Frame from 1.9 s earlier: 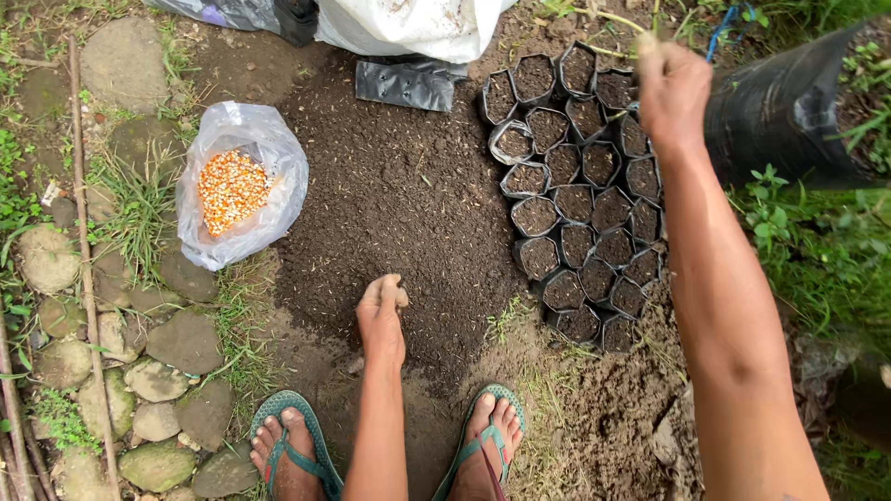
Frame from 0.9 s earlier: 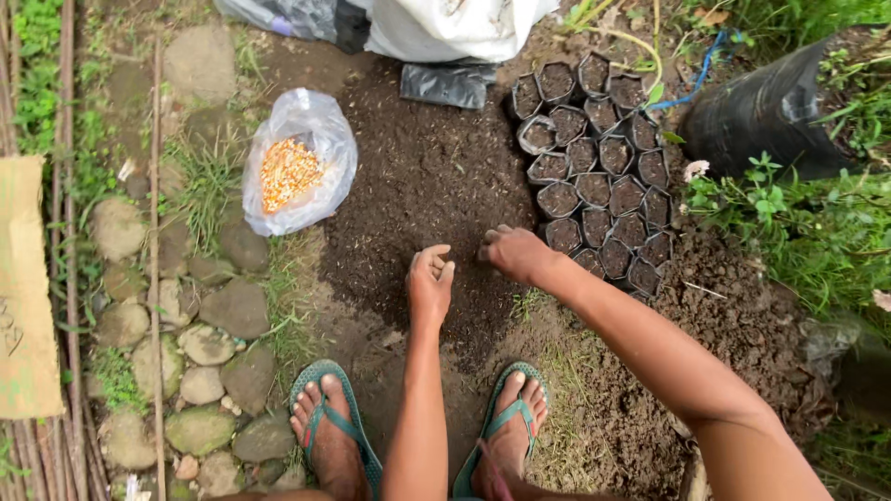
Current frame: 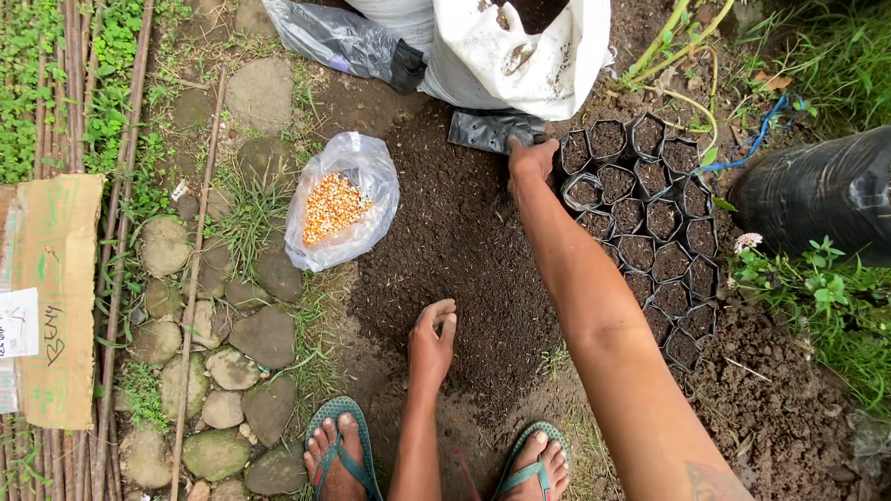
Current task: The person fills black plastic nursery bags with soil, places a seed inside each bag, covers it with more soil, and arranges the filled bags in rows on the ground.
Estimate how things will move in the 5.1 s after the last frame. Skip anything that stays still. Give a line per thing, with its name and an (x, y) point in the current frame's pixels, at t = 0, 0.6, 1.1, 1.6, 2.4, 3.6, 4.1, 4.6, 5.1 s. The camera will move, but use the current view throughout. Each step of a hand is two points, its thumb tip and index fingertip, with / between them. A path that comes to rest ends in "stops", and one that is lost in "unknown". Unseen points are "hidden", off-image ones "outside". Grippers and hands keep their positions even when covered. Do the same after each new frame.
empty black plastic nursery bag: (490, 132) (476, 133) (519, 183) (532, 297) (520, 314) (501, 312) (498, 333) (515, 358) (520, 371)
left hand: (451, 318)/(452, 304) (457, 323)/(459, 308) (463, 304)/(469, 290) (526, 305)/(516, 310) (491, 314)/(490, 318) (484, 317)/(491, 295) (487, 286)/(515, 251) (497, 300)/(510, 305) (513, 326)/(503, 313)
right hand: (519, 141)/(540, 145) (501, 144)/(514, 150) (527, 208)/(543, 210) (534, 324)/(534, 319) (547, 322)/(542, 308) (524, 329)/(538, 331) (531, 344)/(522, 339) (551, 336)/(535, 321) (532, 326)/(549, 330)

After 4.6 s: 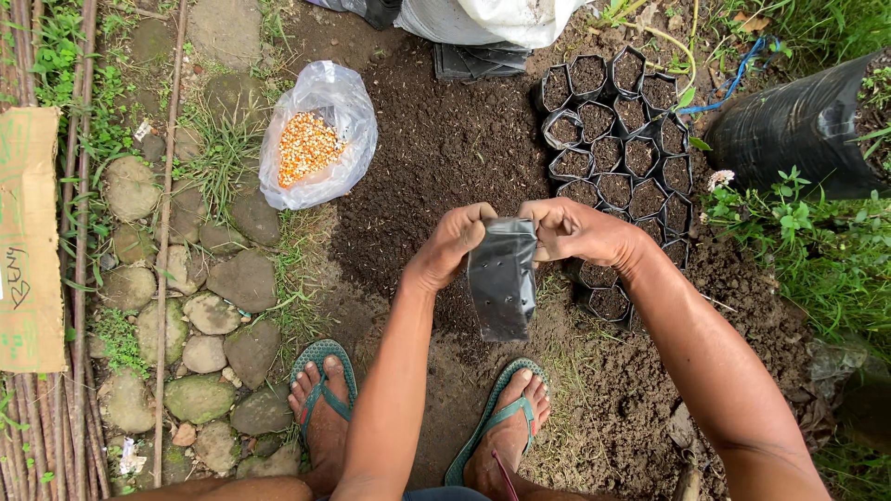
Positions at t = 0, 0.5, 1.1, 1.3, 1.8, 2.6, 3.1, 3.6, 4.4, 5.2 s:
empty black plastic nursery bag: (503, 276) (507, 284) (504, 276) (503, 273) (491, 251) (509, 245) (491, 244) (487, 249) (508, 247) (497, 247)
left hand: (485, 223)/(497, 232) (500, 247)/(490, 236) (496, 242)/(485, 232) (504, 234)/(484, 231) (480, 213)/(465, 220) (491, 216)/(492, 204) (465, 204)/(474, 233) (478, 209)/(477, 232) (497, 222)/(499, 233) (482, 213)/(484, 233)
right hand: (537, 258)/(522, 246) (519, 246)/(535, 250) (521, 230)/(526, 225) (505, 236)/(514, 222) (511, 220)/(530, 217) (512, 211)/(519, 202) (503, 222)/(523, 224) (503, 243)/(503, 227) (518, 217)/(508, 209) (511, 226)/(519, 221)

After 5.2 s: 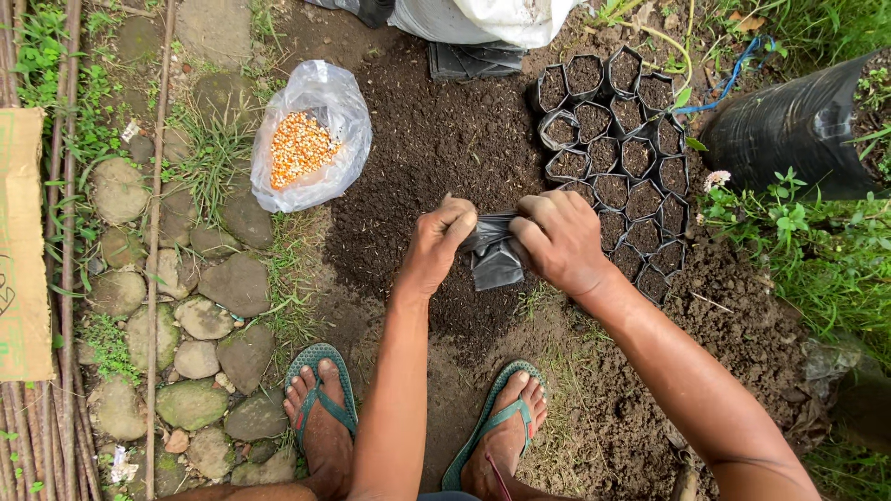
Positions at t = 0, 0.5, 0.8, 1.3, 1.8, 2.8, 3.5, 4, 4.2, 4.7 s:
empty black plastic nursery bag: (494, 250) (498, 249) (499, 252) (493, 235) (502, 258) (504, 262) (501, 250) (505, 260) (496, 254) (481, 237)
left hand: (478, 215)/(481, 235) (476, 224)/(483, 241) (495, 216)/(491, 234) (470, 208)/(480, 231) (475, 217)/(496, 239) (497, 241)/(485, 251) (493, 236)/(487, 249) (482, 228)/(476, 251) (465, 215)/(475, 245) (473, 212)/(477, 231)
right hand: (508, 229)/(516, 223) (518, 224)/(517, 226) (511, 226)/(513, 229) (519, 242)/(525, 231) (509, 221)/(522, 242) (505, 250)/(514, 240) (505, 224)/(512, 223) (495, 225)/(514, 239) (495, 230)/(508, 243) (504, 242)/(497, 226)

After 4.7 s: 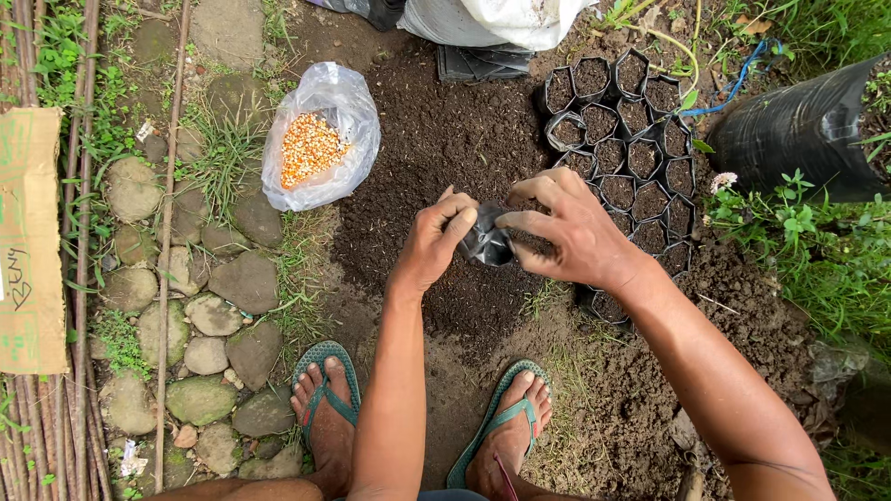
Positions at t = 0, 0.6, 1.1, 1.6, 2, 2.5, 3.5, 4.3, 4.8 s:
empty black plastic nursery bag: (487, 235) (478, 229) (497, 253) (495, 240) (495, 237) (494, 236) (499, 249) (499, 239) (506, 246)
left hand: (480, 211)/(483, 230) (462, 204)/(471, 221) (486, 223)/(475, 255) (482, 206)/(483, 237) (485, 205)/(484, 235) (484, 204)/(483, 235) (473, 210)/(489, 244) (489, 203)/(490, 233) (499, 209)/(496, 236)
right hand: (510, 241)/(504, 225) (547, 216)/(547, 220) (515, 217)/(520, 240) (510, 239)/(499, 215) (519, 237)/(529, 233) (521, 225)/(517, 223) (500, 219)/(519, 236) (517, 235)/(523, 236) (548, 238)/(515, 204)

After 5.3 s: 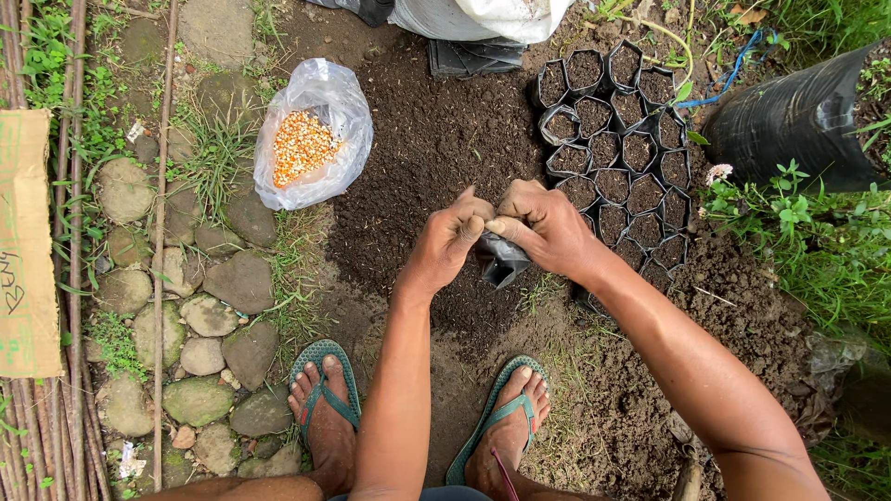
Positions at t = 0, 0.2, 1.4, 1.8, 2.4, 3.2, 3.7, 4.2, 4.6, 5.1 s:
empty black plastic nursery bag: (504, 257) (498, 258) (502, 257) (485, 216) (485, 231) (486, 261) (484, 258) (466, 256) (467, 258) (478, 260)
left hand: (486, 215)/(492, 238) (487, 213)/(486, 241) (491, 223)/(505, 241) (467, 197)/(471, 222) (474, 198)/(474, 228) (469, 232)/(483, 237) (489, 236)/(484, 245) (455, 225)/(446, 251) (447, 221)/(461, 243) (474, 241)/(470, 249)
right hand: (492, 224)/(510, 237) (491, 220)/(517, 239) (491, 206)/(497, 233) (495, 258)/(483, 246) (495, 270)/(481, 266) (483, 226)/(503, 241) (487, 203)/(487, 234) (482, 247)/(481, 242) (475, 239)/(489, 248) (471, 223)/(495, 241)

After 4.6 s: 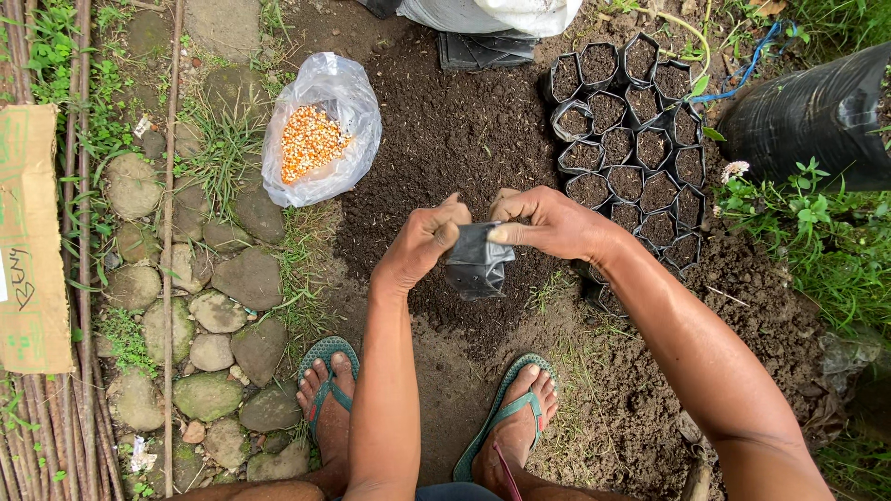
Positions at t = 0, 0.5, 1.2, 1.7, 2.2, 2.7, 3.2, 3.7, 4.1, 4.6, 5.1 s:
empty black plastic nursery bag: (479, 259) (490, 260) (482, 260) (478, 244) (457, 211) (466, 216) (457, 225) (362, 215) (349, 217) (355, 234) (377, 238)
left hand: (459, 222)/(473, 243) (487, 242)/(481, 249) (451, 254)/(475, 251) (458, 213)/(459, 228) (434, 208)/(466, 203) (446, 216)/(455, 218) (453, 229)/(460, 234) (351, 218)/(363, 203) (347, 220)/(356, 201) (344, 239)/(353, 222) (359, 238)/(369, 223)
right hand: (488, 240)/(501, 249) (483, 223)/(508, 242) (499, 242)/(512, 244) (489, 261)/(508, 248) (467, 253)/(476, 230) (471, 251)/(467, 213) (462, 264)/(468, 251) (502, 231)/(509, 203) (469, 280)/(486, 238) (399, 169)/(403, 133) (411, 203)/(414, 189)

